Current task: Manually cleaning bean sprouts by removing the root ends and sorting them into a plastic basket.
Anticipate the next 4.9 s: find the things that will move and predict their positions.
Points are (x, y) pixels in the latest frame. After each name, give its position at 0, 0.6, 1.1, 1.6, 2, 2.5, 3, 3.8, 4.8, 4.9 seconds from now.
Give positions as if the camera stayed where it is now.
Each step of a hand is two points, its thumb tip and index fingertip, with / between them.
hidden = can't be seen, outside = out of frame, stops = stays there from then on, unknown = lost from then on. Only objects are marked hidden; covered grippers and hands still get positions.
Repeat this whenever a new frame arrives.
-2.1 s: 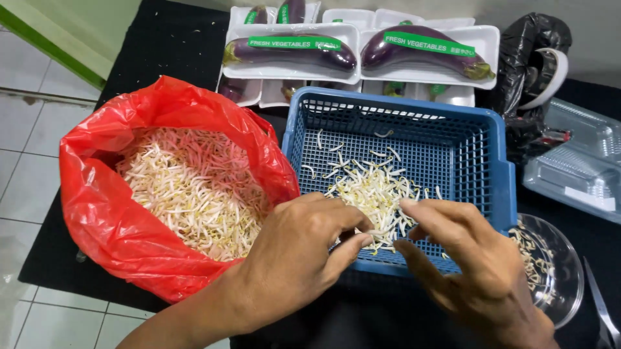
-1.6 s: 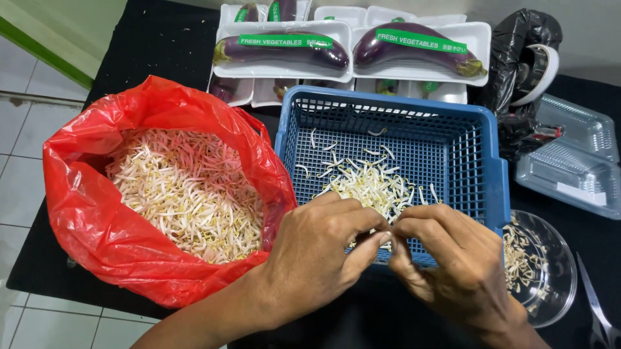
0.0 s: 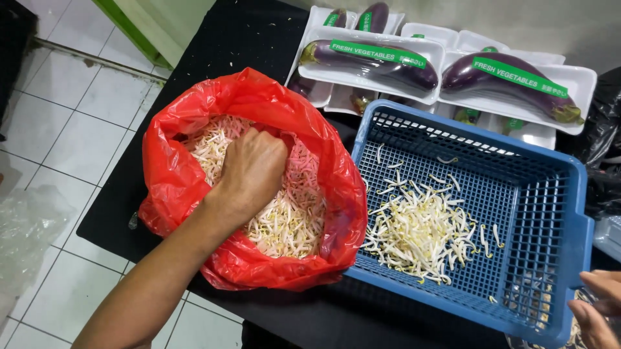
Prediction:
white bean sprout: hidden (402, 232) (470, 267) (471, 266) hidden hidden hidden hidden hidden hidden
white bean sprout: hidden hidden hidden hidden hidden hidden (341, 214) (471, 271) hidden hidden
left hand: (263, 159)/(273, 170) (398, 234)/(390, 237) (456, 293)/(468, 252) (466, 270)/(462, 265) (352, 200)/(363, 184) (270, 149)/(277, 162) (334, 220)/(342, 212) (488, 287)/(483, 271) (281, 177)/(294, 157) (285, 172)/(293, 165)
right hand: (569, 301)/(585, 275) (448, 280)/(462, 248) (466, 276)/(474, 269) (471, 253)/(483, 264) (587, 297)/(588, 298) (588, 313)/(606, 299) (509, 312)/(511, 281) (480, 280)/(483, 277) unknown

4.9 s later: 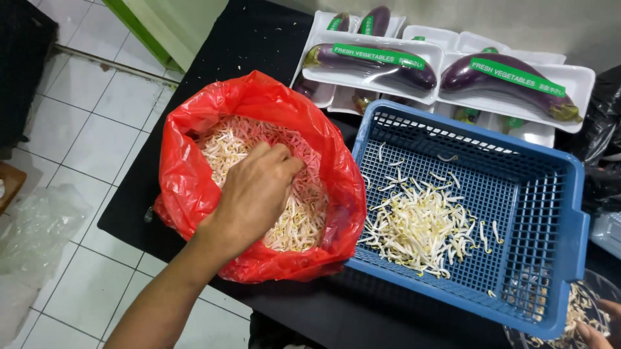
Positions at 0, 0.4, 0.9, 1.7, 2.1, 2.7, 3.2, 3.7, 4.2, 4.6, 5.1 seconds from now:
white bean sprout: hidden hidden hidden (458, 259) (496, 288) (454, 266) hidden hidden hidden hidden hidden
white bean sprout: hidden hidden hidden hidden hidden hidden hidden hidden (394, 230) (429, 245) (440, 259)
left hand: (291, 177)/(298, 170) (278, 175)/(287, 179) (390, 217)/(393, 208) (465, 252)/(454, 251) (497, 285)/(493, 282) (451, 247)/(469, 240) (279, 182)/(287, 184) (279, 180)/(284, 184) (382, 228)/(380, 225) (433, 240)/(427, 235) (439, 240)/(441, 241)
right hand: (574, 322)/(596, 301) (564, 297)/(576, 250) (437, 266)/(450, 233) (462, 260)/(468, 259) (508, 304)/(503, 307) (580, 316)/(594, 298) (571, 316)/(554, 256) (553, 276)/(561, 236) (434, 264)/(442, 229) (432, 252)/(437, 245) (438, 255)/(443, 261)

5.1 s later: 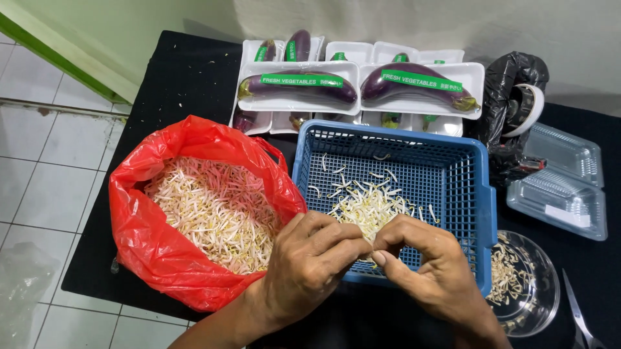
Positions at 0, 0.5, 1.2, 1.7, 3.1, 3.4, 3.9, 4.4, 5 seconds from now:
white bean sprout: hidden hidden hidden (246, 207) (310, 215) hidden hidden hidden hidden
white bean sprout: hidden hidden hidden hidden (353, 246) (363, 242) (372, 232) (399, 235) hidden
left hand: (365, 244)/(369, 244) (344, 236)/(351, 238) (231, 187)/(240, 198) (241, 211)/(245, 206) (320, 228)/(336, 220) (314, 215)/(338, 225) (370, 236)/(371, 236) (397, 239)/(389, 250) (362, 213)/(389, 216)
right hand: (372, 254)/(377, 258) (551, 280)/(541, 274) (477, 251)/(487, 207) (429, 248)/(426, 211) (356, 257)/(356, 247) (371, 247)/(367, 240) (371, 237)/(379, 229) (404, 233)/(405, 236) (515, 281)/(522, 272)

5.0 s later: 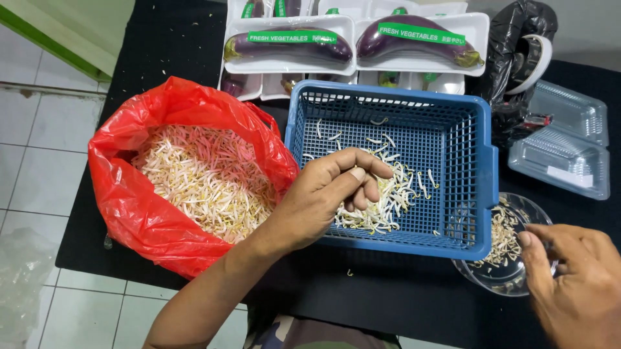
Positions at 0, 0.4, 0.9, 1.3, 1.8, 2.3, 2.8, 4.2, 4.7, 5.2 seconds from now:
white bean sprout: hidden hidden hidden hidden hidden hidden (246, 164) (381, 213) hidden hidden
left hand: (362, 172)/(390, 175) (369, 183)/(394, 147) (388, 202)/(391, 169) (398, 219)/(392, 218) (287, 174)/(300, 165) (215, 158)/(223, 171) (259, 171)/(261, 159) (393, 221)/(393, 217) (270, 169)/(292, 148) (244, 163)/(244, 175)
right hand: (518, 240)/(525, 231) (374, 215)/(378, 198) (384, 203)/(387, 201) (394, 228)/(394, 220) (510, 226)/(522, 223) (493, 197)/(509, 167) (408, 212)/(407, 189) (409, 228)/(408, 229) (537, 237)/(537, 237) (518, 200)/(518, 176)

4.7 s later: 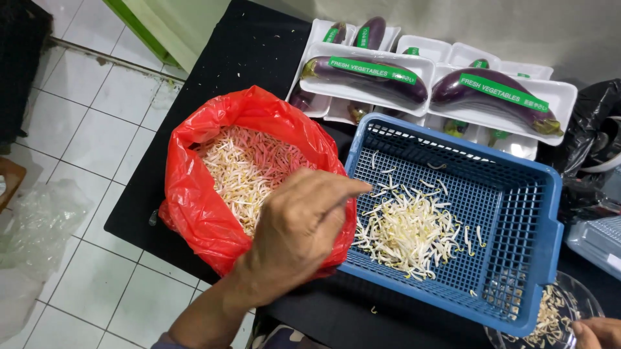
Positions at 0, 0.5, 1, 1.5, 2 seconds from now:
left hand: (337, 199)/(366, 186) (296, 177)/(294, 189) (278, 180)/(283, 181) (267, 189)/(273, 171) (292, 198)/(301, 184)
right hand: (578, 325)/(577, 325) (575, 285)/(578, 260) (558, 266)/(568, 242) (532, 265)/(543, 239) (483, 262)/(484, 242)

